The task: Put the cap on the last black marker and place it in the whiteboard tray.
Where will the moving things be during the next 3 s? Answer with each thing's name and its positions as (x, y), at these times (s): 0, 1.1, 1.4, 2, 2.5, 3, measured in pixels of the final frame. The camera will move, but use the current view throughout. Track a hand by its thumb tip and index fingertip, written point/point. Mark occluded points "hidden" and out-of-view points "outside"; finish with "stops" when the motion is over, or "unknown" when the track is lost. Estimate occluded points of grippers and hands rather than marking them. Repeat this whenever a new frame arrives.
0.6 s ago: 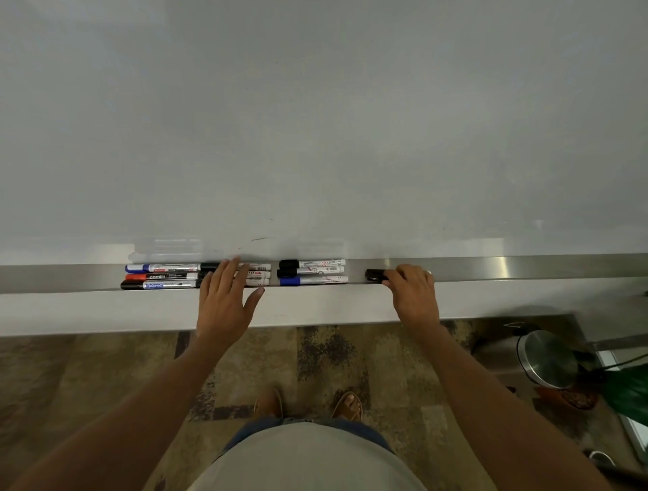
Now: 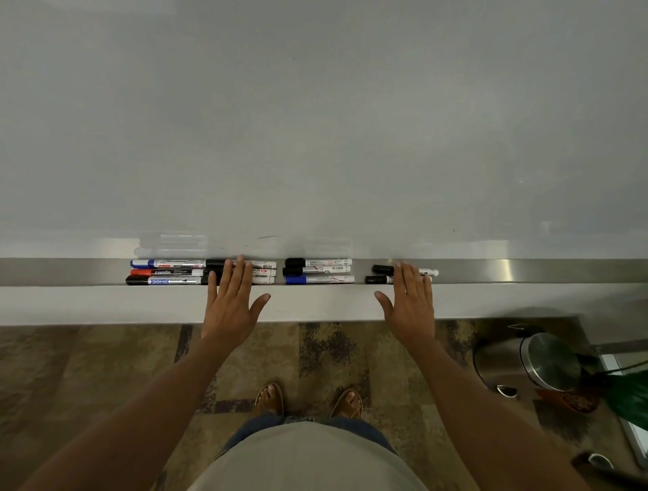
black-capped white markers: (402, 274) (375, 274) (376, 275) (384, 277) stops
left hand: (266, 295)/(244, 264) (199, 281)/(164, 264) (202, 286)/(171, 264) (202, 291)/(167, 269) (201, 294)/(169, 271) (199, 296)/(169, 271)
right hand: (380, 291)/(399, 267) (359, 305)/(378, 267) (358, 307)/(377, 267) (365, 311)/(378, 271) stops

